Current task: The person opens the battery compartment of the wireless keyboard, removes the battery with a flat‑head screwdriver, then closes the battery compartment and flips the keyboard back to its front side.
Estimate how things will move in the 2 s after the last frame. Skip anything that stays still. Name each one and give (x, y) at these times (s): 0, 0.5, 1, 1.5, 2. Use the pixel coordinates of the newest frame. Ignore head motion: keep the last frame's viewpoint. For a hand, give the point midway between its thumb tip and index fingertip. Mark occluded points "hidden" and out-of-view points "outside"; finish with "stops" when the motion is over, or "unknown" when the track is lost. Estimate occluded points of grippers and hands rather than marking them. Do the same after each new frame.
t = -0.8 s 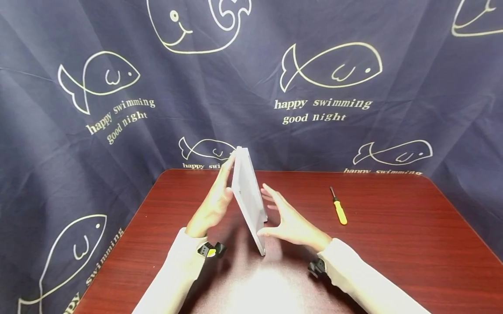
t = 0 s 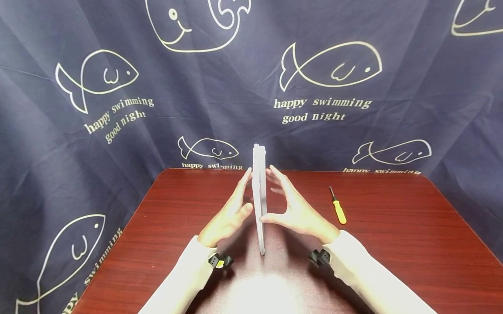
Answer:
white wireless keyboard: (260, 196) (266, 196) (275, 196) (286, 200) (297, 205)
left hand: (255, 186) (264, 198) (272, 209) (274, 219) (268, 221)
right hand: (270, 193) (277, 179) (289, 174) (306, 180) (330, 191)

